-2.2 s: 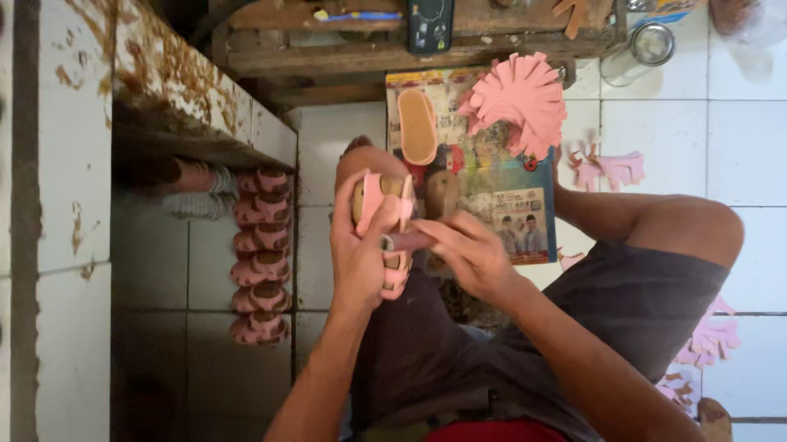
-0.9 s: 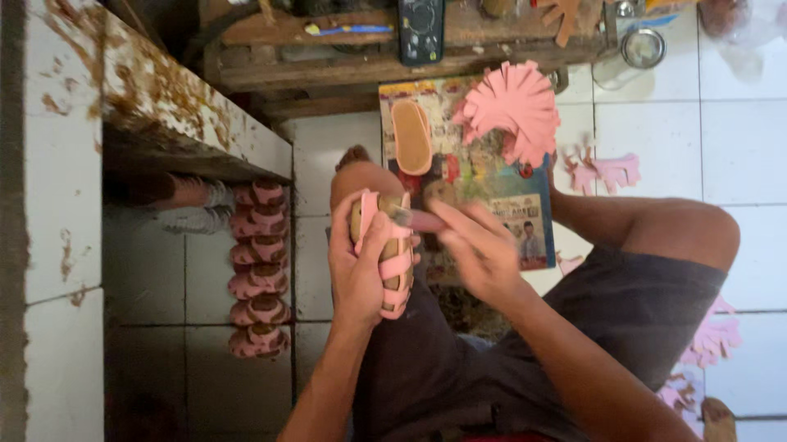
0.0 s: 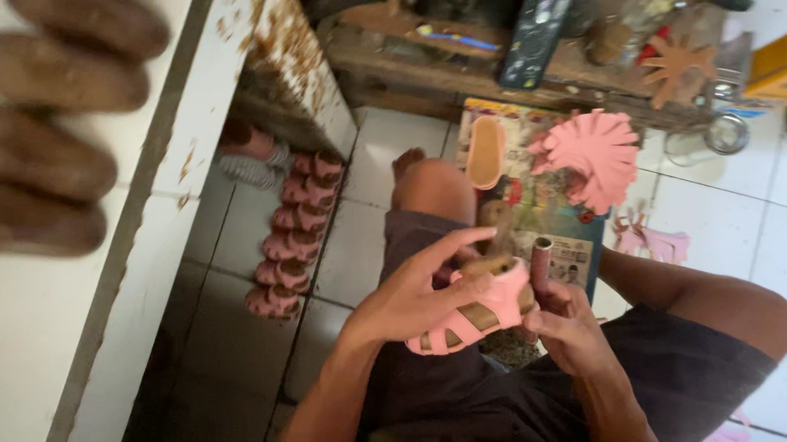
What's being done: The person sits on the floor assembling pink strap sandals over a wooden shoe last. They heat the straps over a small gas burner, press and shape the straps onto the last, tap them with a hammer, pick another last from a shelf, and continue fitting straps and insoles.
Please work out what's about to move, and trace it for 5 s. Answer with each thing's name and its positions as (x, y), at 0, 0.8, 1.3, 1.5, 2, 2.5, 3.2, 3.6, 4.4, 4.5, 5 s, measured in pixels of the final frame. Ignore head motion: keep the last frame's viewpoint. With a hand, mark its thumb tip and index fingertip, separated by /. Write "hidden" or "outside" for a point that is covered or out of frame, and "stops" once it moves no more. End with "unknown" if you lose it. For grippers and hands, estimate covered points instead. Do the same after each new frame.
pink strap sandal on wooden last: (473, 309) (334, 230) (310, 174) (307, 175) (313, 165) stops
dark red and white pipe hammer: (541, 273) (562, 228) (528, 246) (521, 254) stops
black smartphone: (532, 39) (532, 39) (532, 39) (532, 39) (538, 33) (542, 34) (537, 31) (545, 61) (529, 114) stops
left hand: (480, 286)/(492, 237) (326, 231)/(327, 226) (311, 157)/(298, 163) (307, 159)/(291, 163) (364, 152)/(354, 130) (468, 121)/(471, 111) (491, 116)/(497, 110) (460, 104)/(464, 94) (491, 100)/(512, 93) (492, 100)/(512, 94) (505, 108)/(517, 94)
right hand: (535, 315)/(512, 289) (559, 246)/(563, 226) (546, 260)/(567, 241) (558, 249)/(574, 231) (492, 85)/(572, 51) (520, 70)/(568, 40) (492, 62)/(562, 41) (581, 96)/(537, 83) (509, 192)/(541, 125) (509, 192)/(541, 126) (483, 176)/(560, 120)

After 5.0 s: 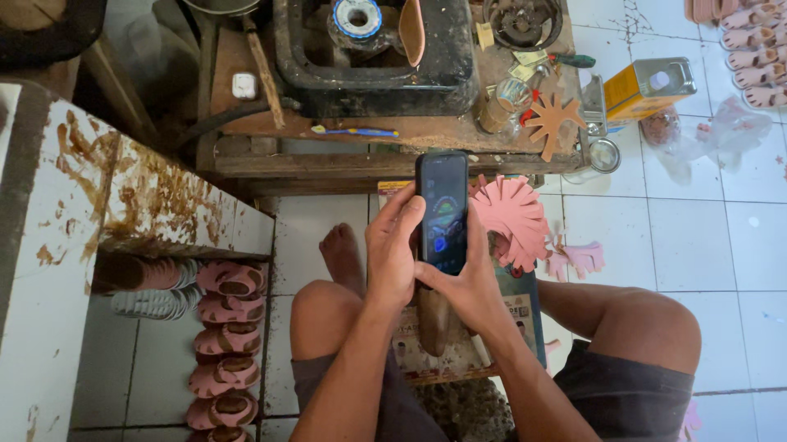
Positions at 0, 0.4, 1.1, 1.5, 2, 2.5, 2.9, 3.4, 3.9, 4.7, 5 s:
black smartphone: (443, 214) (469, 199) (443, 114) (438, 119) (430, 124) stops
wooden shoe last: (433, 319) (433, 319) (433, 319) (433, 319) (433, 319) (433, 319) (433, 319) (433, 319) (433, 319) (454, 296) (451, 296)
wooden shoe last: hidden hidden hidden hidden hidden outside outside outside (327, 382) (391, 320) (390, 317)
wooden shoe last: hidden hidden hidden hidden hidden outside outside outside (377, 397) (427, 327) (433, 333)
left hand: (417, 203)/(425, 183) (385, 197)/(393, 176) (369, 197)/(381, 187) (373, 193)/(384, 185) (416, 210)/(414, 197) (269, 393)/(244, 374) outside outside (339, 407)/(325, 376) (426, 338)/(403, 325) (403, 319)/(374, 304)
right hand: (414, 269)/(471, 198) (468, 234)/(452, 197) (407, 139)/(467, 106) (402, 139)/(469, 104) (447, 257)/(469, 224) (455, 272)/(454, 256) (451, 264)/(446, 249) (460, 284)/(454, 270) (442, 313)/(451, 289) (444, 323)/(448, 289) (442, 327)/(455, 288)

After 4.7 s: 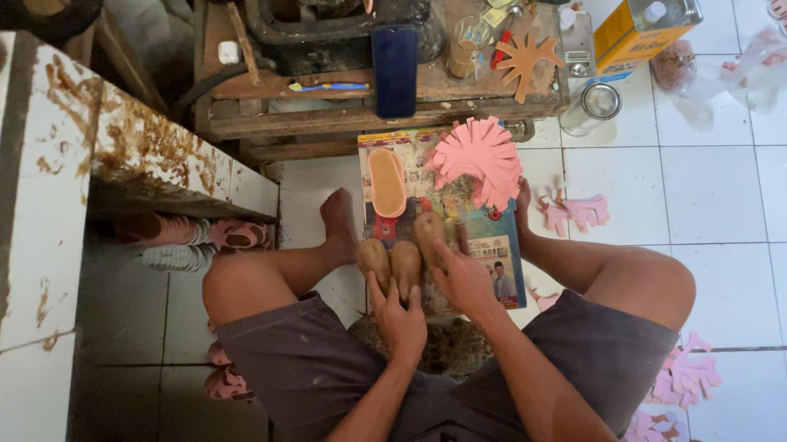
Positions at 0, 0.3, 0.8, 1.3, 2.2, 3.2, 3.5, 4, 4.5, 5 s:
dark red and white pipe hammer: (462, 239) (462, 239) (496, 243) (456, 247) stops
wooden shoe last: (432, 239) (430, 240) (437, 244) (437, 244) (437, 244) (437, 242) (435, 245) (453, 289) (461, 306) (468, 316)
pink and tan insole: (387, 182) (387, 182) (386, 181) (388, 185) outside outside stops
pink and tan insole: hidden hidden hidden hidden outside (356, 194) (372, 251) (437, 263) (445, 276) (450, 285)
left hand: (413, 284)/(394, 275) (393, 269)/(368, 256) (381, 185)/(350, 168) (389, 179)/(377, 158) outside (351, 216)/(334, 188) (378, 272)/(358, 235) (481, 350)/(415, 243) (492, 385)/(438, 252) (495, 398)/(447, 259)
right hand: (431, 270)/(433, 238) (429, 275)/(442, 238) (487, 256)/(508, 232) (464, 242)/(477, 228) (399, 20)/(402, 22) (438, 265)/(454, 241) (456, 268)/(458, 251) (462, 330)/(492, 294) (470, 340)/(503, 309) (476, 346)/(512, 317)

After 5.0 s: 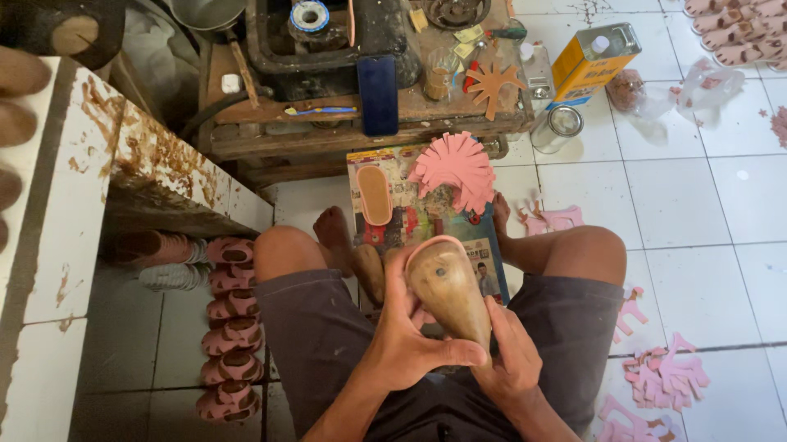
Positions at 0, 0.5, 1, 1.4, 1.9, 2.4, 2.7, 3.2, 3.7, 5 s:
wooden shoe last: (449, 292) (416, 271) (457, 248) (467, 194) (449, 169) (471, 265) (451, 259) (450, 340) (453, 416) outside
pink and tan insole: (430, 260) (401, 247) (446, 234) (462, 183) (459, 202) (454, 230) hidden hidden hidden hidden
pink multi-strap sandal upper: (456, 165) (456, 165) (449, 161) (456, 144) (533, 192) (532, 259) (518, 255) (433, 309) (442, 397) outside
left hand: (475, 358)/(429, 245) (439, 315)/(389, 241) (477, 285)/(447, 228) (483, 225)/(462, 175) (462, 202)/(425, 152) (497, 323)/(453, 219) (476, 300)/(425, 213) (465, 364)/(436, 269) outside/(454, 361) outside/(447, 436)
right hand: (461, 332)/(492, 299) (442, 328)/(455, 287) (448, 188)/(453, 161) (463, 163)/(458, 159) (532, 224)/(534, 204) (483, 310)/(511, 283) (477, 317)/(500, 279) (469, 325)/(466, 308) (460, 411)/(444, 376) outside/(445, 435)

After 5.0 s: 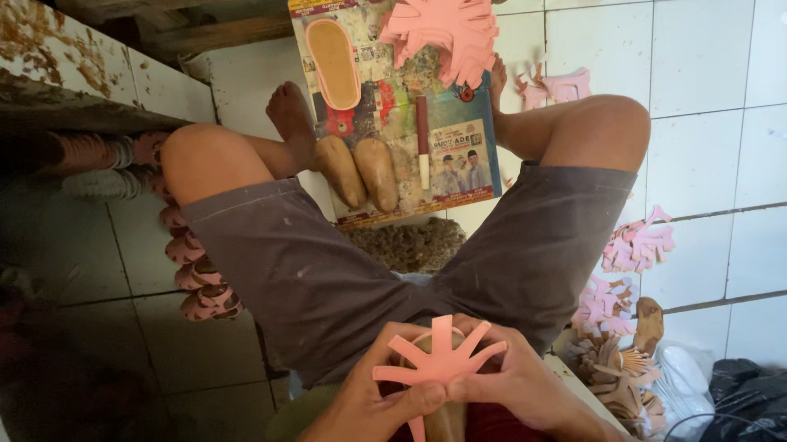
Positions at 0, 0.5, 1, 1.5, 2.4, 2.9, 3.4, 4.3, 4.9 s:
wooden shoe last: (440, 387) (439, 384) (439, 384) (439, 388) (431, 404) (437, 391) (437, 390) (429, 406) (398, 426)
pink multi-strap sandal upper: (439, 362) (438, 360) (438, 359) (437, 363) (424, 381) (434, 368) (435, 366) (416, 387) (381, 398)
left hand: (436, 384)/(433, 342) (434, 382)/(432, 342) (434, 386)/(431, 339) (432, 389)/(430, 343) (421, 397)/(419, 350) (431, 393)/(428, 345) (429, 391)/(429, 344) (411, 408)/(406, 351) (364, 416)/(365, 360)
right hand: (451, 391)/(431, 343) (448, 389)/(430, 349) (449, 387)/(427, 345) (449, 389)/(426, 346) (448, 403)/(422, 330) (448, 391)/(429, 348) (450, 392)/(426, 351) (449, 404)/(431, 358) (440, 387)/(434, 394)

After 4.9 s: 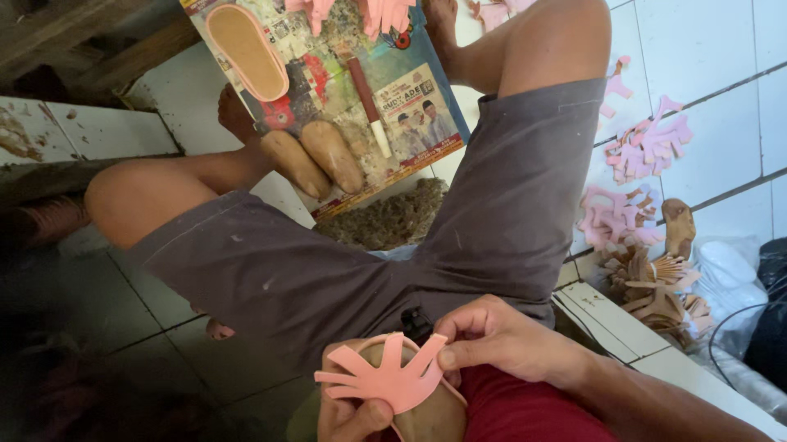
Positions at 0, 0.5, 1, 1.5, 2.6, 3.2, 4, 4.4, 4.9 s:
wooden shoe last: (418, 399) (413, 409) (416, 394) (455, 373) (417, 337) (489, 370) (496, 382) (491, 382) (442, 369)
pink and tan insole: (400, 362) (392, 369) (413, 348) (441, 319) (407, 274) (476, 317) (491, 321) (484, 331) (423, 319)
pink multi-strap sandal upper: (391, 378) (383, 396) (394, 380) (452, 349) (401, 307) (488, 347) (495, 362) (487, 374) (434, 351)
left hand: (382, 397)/(373, 343) (376, 398)/(363, 344) (418, 375)/(412, 317) (442, 384)/(436, 318) (375, 314)/(396, 293) (441, 345)/(450, 352) (449, 361)/(455, 361) (444, 369)/(461, 312) (432, 372)/(405, 295)
right hand: (442, 357)/(440, 364) (434, 374)/(425, 373) (444, 375)/(379, 290) (473, 361)/(446, 329) (425, 309)/(411, 279) (535, 327)/(491, 302) (550, 342)/(507, 317) (536, 369)/(491, 329) (459, 368)/(429, 281)

